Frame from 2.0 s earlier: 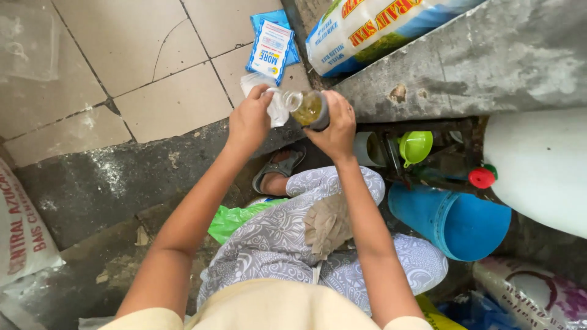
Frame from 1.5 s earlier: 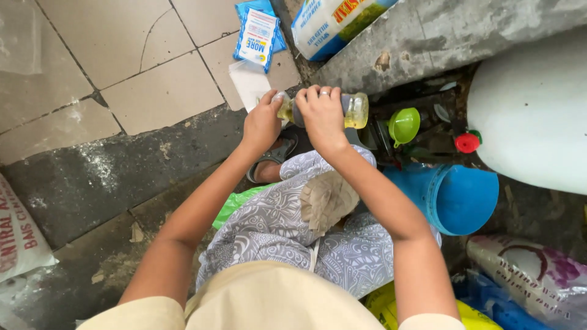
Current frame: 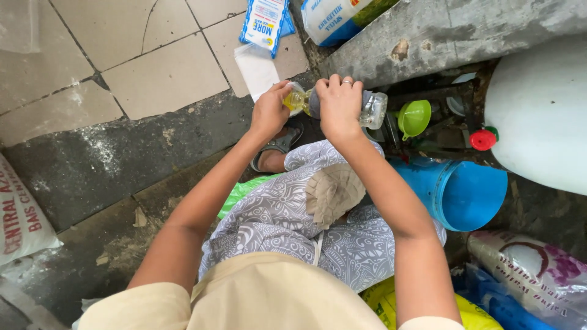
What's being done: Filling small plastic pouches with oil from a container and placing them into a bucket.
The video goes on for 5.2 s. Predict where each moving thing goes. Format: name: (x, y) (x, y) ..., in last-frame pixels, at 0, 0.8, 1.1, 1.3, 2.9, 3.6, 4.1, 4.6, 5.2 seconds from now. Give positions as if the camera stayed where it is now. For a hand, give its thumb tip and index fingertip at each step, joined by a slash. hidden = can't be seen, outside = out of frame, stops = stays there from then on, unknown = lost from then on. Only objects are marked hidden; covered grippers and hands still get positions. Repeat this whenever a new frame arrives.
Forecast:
small glass bottle: (341, 105) (323, 98) (314, 85) (306, 84) (299, 87) stops
small clear plastic pouch: (293, 99) (286, 87) (284, 73) (277, 83) hidden hidden hidden (406, 233) (415, 228)
left hand: (283, 108)/(293, 87) (279, 95)/(285, 75) (276, 83)/(279, 59) (270, 93)/(274, 68) unknown
right hand: (332, 109)/(327, 87) (323, 119)/(326, 86) (305, 101)/(324, 71) (295, 90)/(318, 70) unknown

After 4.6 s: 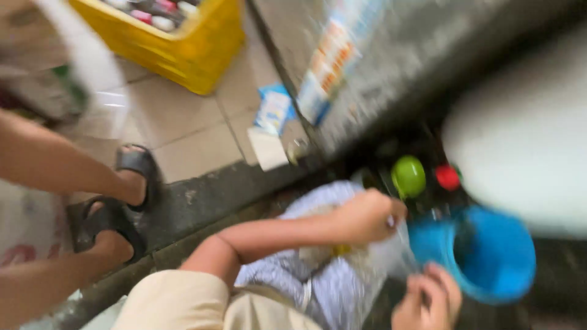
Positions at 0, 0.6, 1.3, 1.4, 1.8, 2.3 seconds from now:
small clear plastic pouch: (381, 252) (377, 234) (413, 233) (419, 231) (391, 232) (383, 274)
left hand: (387, 225)/(395, 224) (397, 224)/(402, 203) (399, 248)/(395, 242) (405, 243)/(400, 238) (403, 241)/(397, 238) (443, 282)/(441, 281)
right hand: (420, 283)/(419, 276) (379, 227)/(383, 233) (470, 214)/(466, 212) (463, 226)/(507, 219) (420, 242)/(424, 229) (495, 262)/(498, 262)

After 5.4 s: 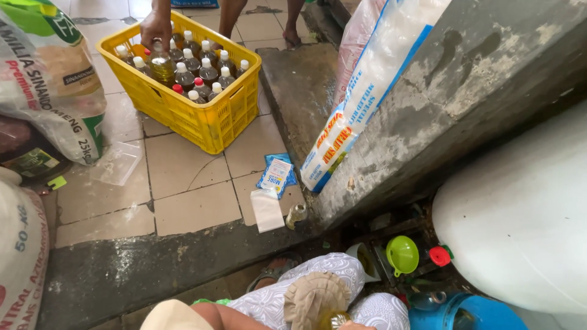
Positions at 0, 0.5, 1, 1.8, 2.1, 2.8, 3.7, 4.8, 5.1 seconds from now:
small glass bottle: (295, 216) (295, 216) (295, 216) (295, 216) (295, 216) (296, 214) (323, 215) (416, 271) (413, 270)
red tap knob: (439, 256) (439, 256) (439, 256) (439, 256) (439, 256) (439, 256) (439, 256) (426, 258) (424, 257)

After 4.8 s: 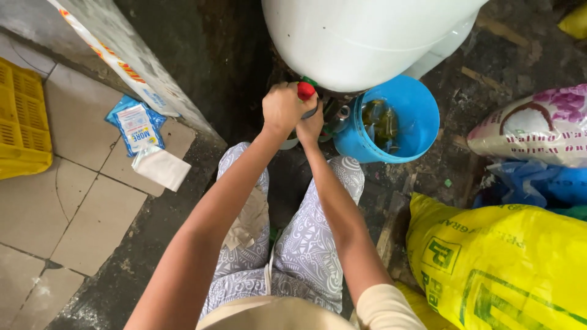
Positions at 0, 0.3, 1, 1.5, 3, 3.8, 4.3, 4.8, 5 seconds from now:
left hand: (317, 99)/(296, 95) (318, 94)/(297, 98) (287, 102)/(290, 117) (288, 113)/(286, 121) (302, 82)/(301, 100) (310, 88)/(286, 100) (311, 86)/(290, 106) (269, 140)/(254, 123) (252, 213)/(230, 189)

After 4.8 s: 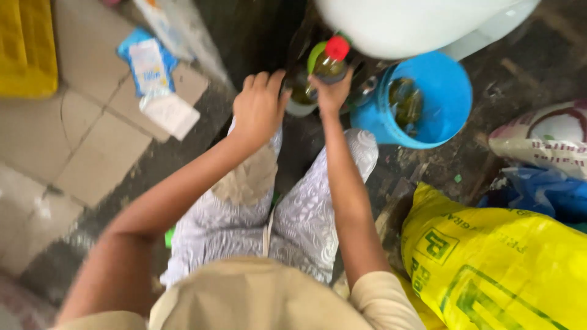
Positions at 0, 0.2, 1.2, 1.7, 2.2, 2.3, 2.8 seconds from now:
small glass bottle: (328, 70) (328, 70) (321, 85) (256, 96) (200, 101) stops
left hand: (292, 98)/(279, 75) (260, 172)/(241, 143) (230, 197)/(229, 184) (227, 120)/(203, 92) (201, 103)/(181, 94) (205, 105)/(187, 96) (212, 98)/(196, 93)
right hand: (310, 75)/(337, 63) (311, 74)/(344, 61) (304, 90)/(336, 73) (243, 115)/(273, 79) (197, 125)/(206, 77) (203, 114)/(216, 66) (358, 137)/(372, 125)

